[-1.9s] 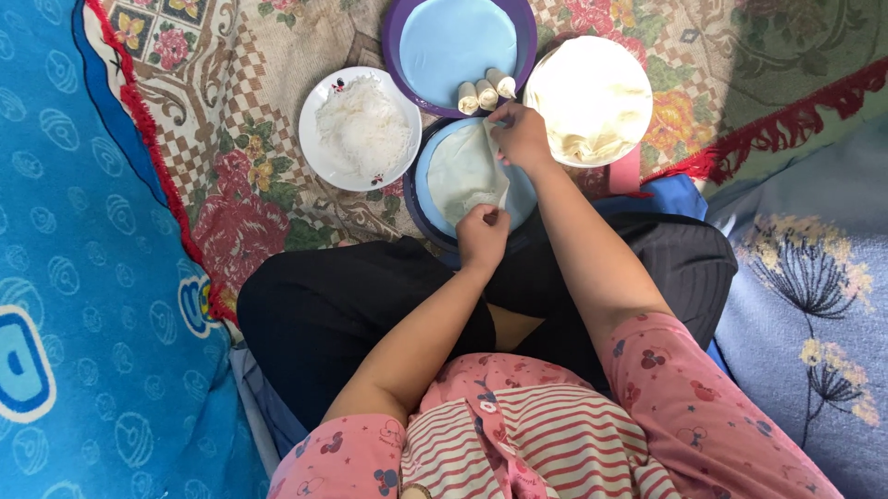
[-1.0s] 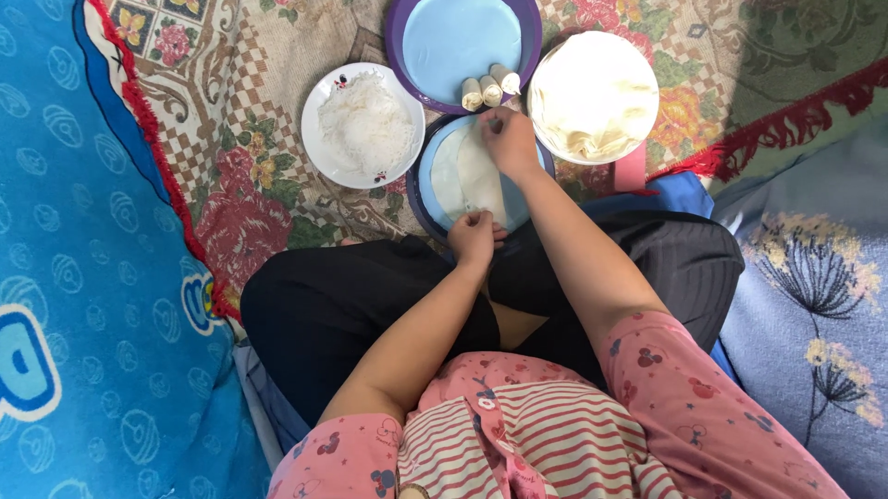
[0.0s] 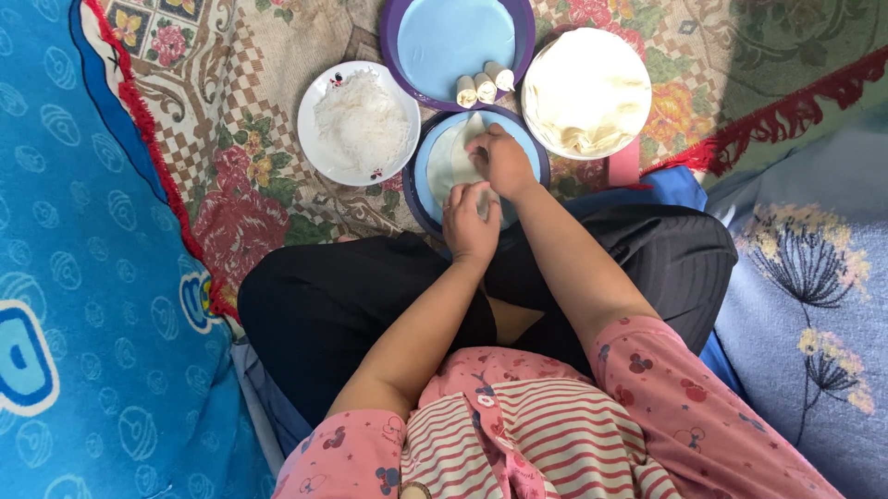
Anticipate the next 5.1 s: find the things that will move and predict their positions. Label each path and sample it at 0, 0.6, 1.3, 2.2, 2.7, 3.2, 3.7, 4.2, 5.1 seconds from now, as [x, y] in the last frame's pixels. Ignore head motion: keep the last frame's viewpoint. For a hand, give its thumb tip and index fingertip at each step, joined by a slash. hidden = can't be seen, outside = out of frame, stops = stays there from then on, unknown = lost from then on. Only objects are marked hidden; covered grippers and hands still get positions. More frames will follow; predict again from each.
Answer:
thin spring roll wrapper: [458, 166] [465, 171] [468, 167] [465, 166] [474, 162] [482, 164] [481, 163] stops
left hand: [489, 200]/[486, 185] [479, 197]/[471, 193] [477, 195]/[470, 189] [448, 189]/[425, 173] [475, 182]/[460, 173] [470, 176]/[475, 168] [483, 188]/[479, 174] [481, 187]/[479, 176] [486, 187]/[488, 170]
right hand: [475, 159]/[471, 153] [486, 165]/[475, 161] [488, 199]/[484, 200] [479, 205]/[482, 207] [476, 200]/[469, 199] [477, 187]/[483, 198] [481, 168]/[486, 173] [478, 139]/[479, 135] [472, 136]/[478, 129]

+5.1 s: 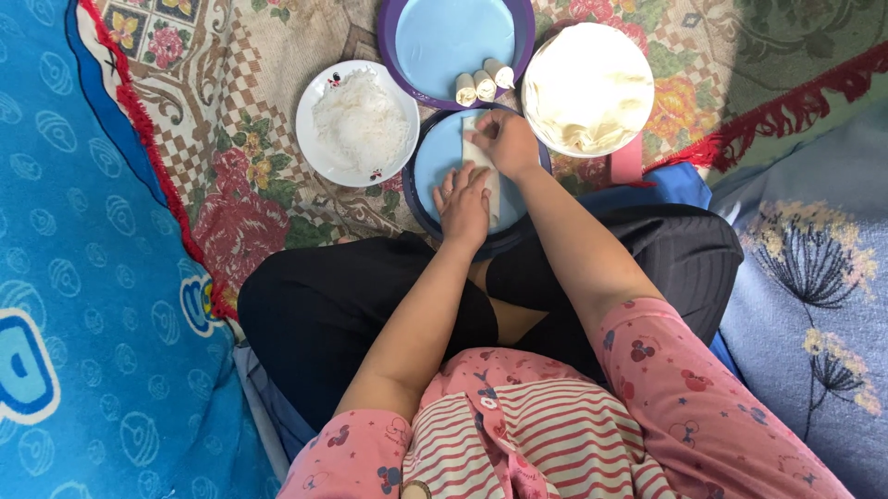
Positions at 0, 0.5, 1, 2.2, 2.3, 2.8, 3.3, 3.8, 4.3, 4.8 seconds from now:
left hand: [487, 189]/[488, 171] [488, 189]/[487, 175] [489, 194]/[485, 176] [475, 202]/[481, 195] [474, 201]/[477, 198] [469, 233]/[483, 203] [480, 227]/[485, 201] [479, 198]/[484, 185] [478, 189]/[479, 185] [483, 191]/[477, 183]
right hand: [472, 138]/[478, 131] [468, 133]/[482, 130] [491, 135]/[485, 128] [497, 215]/[500, 214] [499, 212]/[500, 214] [493, 208]/[488, 209] [501, 197]/[496, 203] [498, 193]/[498, 188] [497, 192]/[499, 187] [490, 205]/[486, 202]

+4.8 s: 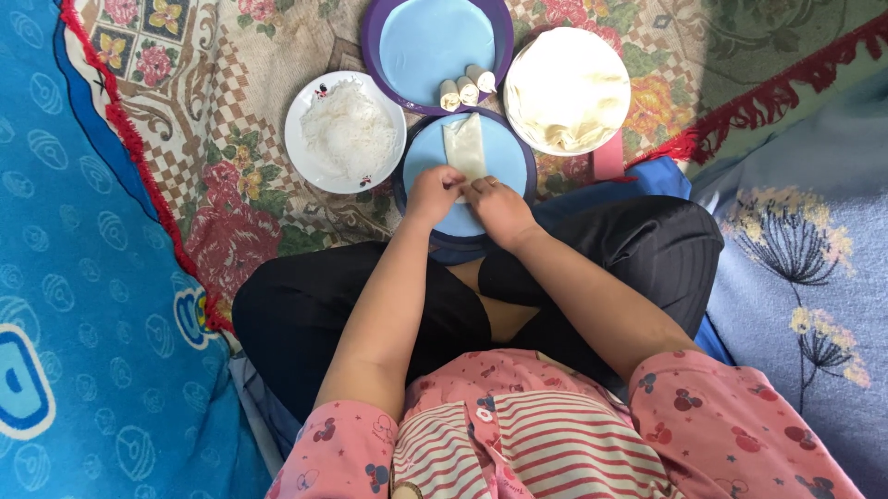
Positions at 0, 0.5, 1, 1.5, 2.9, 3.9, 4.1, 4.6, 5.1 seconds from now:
left hand: [469, 187]/[463, 180] [467, 189]/[467, 187] [466, 197]/[468, 181] [469, 187]/[459, 166] [471, 156]/[474, 152] [471, 149]/[473, 148] [465, 145]/[471, 148] [471, 176]/[471, 157] [464, 165]/[465, 162]
right hand: [476, 200]/[473, 197] [476, 196]/[480, 198] [473, 190]/[470, 184] [475, 181]/[473, 172] [474, 197]/[476, 199] [474, 195]/[468, 192] [471, 182]/[466, 179] [470, 174]/[468, 168] [475, 181]/[474, 170]

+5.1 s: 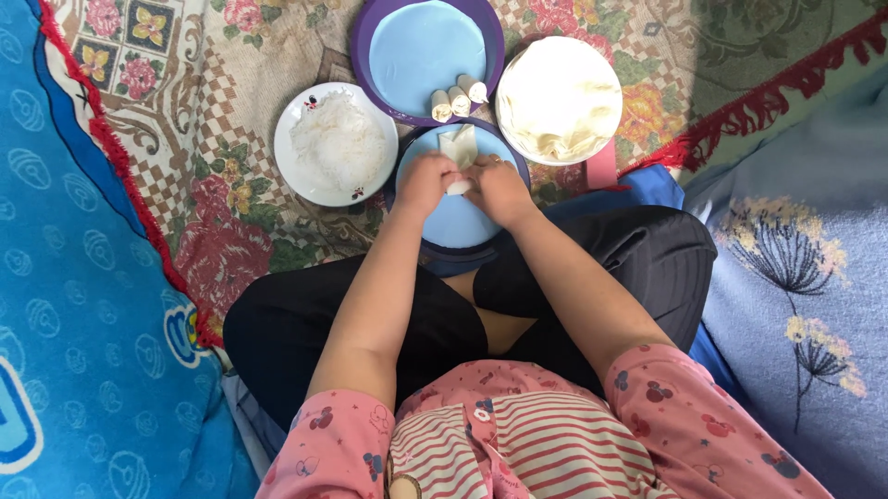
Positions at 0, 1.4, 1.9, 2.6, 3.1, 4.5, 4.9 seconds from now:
thin spring roll wrapper: [459, 162] [453, 178] [455, 188] [457, 175] [460, 175] [432, 184] [419, 145]
left hand: [457, 176]/[458, 173] [458, 201]/[451, 176] [453, 202]/[447, 183] [452, 173]/[437, 168] [451, 166]/[436, 165] [437, 166]/[445, 177] [420, 133]/[415, 133]
right hand: [468, 192]/[467, 180] [466, 194]/[460, 177] [463, 201]/[461, 184] [463, 177]/[462, 161] [463, 174]/[472, 161] [442, 179]/[432, 168] [423, 154]/[415, 131]

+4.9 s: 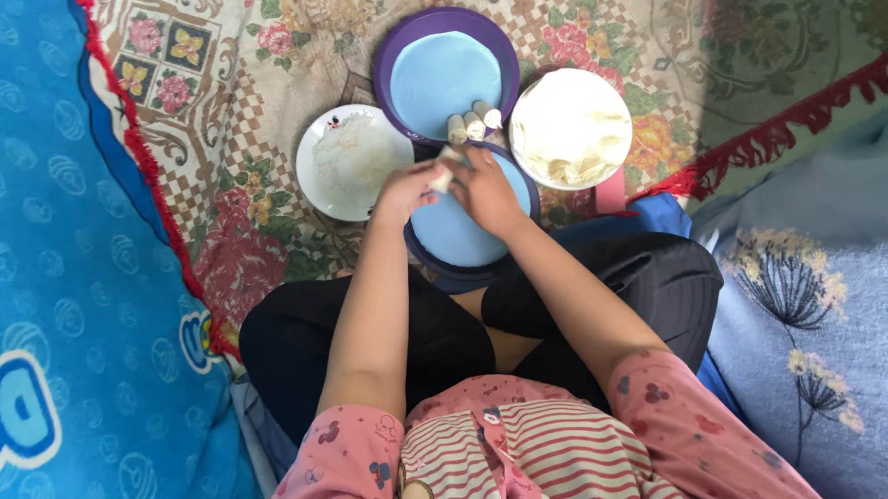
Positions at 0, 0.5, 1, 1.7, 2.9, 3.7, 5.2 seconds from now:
thin spring roll wrapper: [444, 175] [433, 126] [438, 132] [443, 118] [440, 126] stops
thin spring roll wrapper: [572, 128] [572, 128] [572, 128] [572, 128] [568, 125] [567, 136] [473, 224]
left hand: [446, 163]/[440, 162] [437, 117]/[430, 115] [439, 122]/[434, 120] [485, 131]/[481, 127] [559, 158]/[550, 160] [560, 134]/[564, 125] [442, 216]/[436, 212]
right hand: [449, 185]/[443, 163] [437, 137]/[430, 110] [440, 140]/[440, 125] [540, 125]/[537, 122] [567, 157]/[564, 159] [583, 142]/[581, 135] [516, 224]/[508, 217]

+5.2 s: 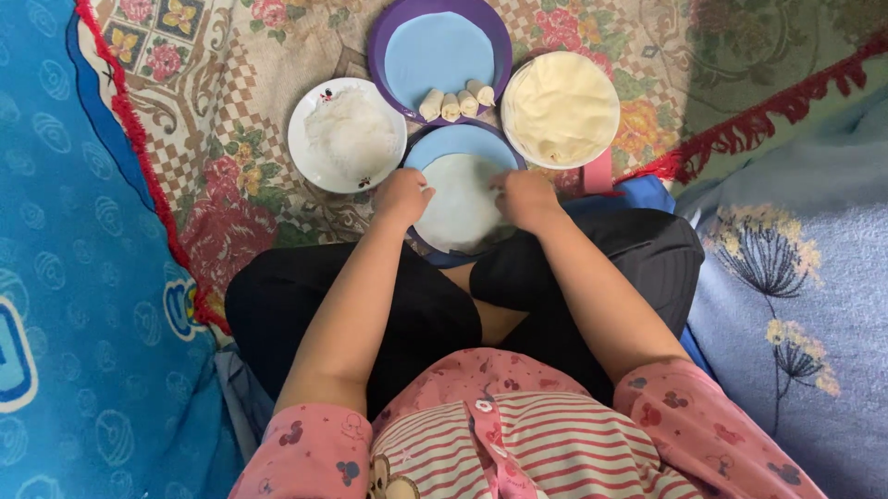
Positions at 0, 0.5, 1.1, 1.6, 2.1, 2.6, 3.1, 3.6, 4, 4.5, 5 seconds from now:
thin spring roll wrapper: [461, 202] [464, 201] [463, 182] [463, 183] [461, 183] [464, 175] stops
left hand: [430, 188]/[424, 184] [432, 178]/[422, 167] [423, 166]/[419, 152] [466, 197]/[458, 189] [457, 210]/[454, 196] [350, 171]/[345, 158] [346, 166]/[349, 162] [339, 157]/[350, 168] [348, 165]/[354, 173] [346, 134]/[343, 132] [334, 132]/[336, 128]
right hand: [501, 198]/[494, 191] [487, 171]/[487, 158] [499, 157]/[498, 134] [471, 183]/[472, 182] [470, 185]/[468, 185] [384, 172]/[378, 165] [362, 167]/[356, 156] [363, 157]/[362, 159] [367, 161]/[364, 166] [353, 134]/[351, 132] [343, 128]/[338, 128]

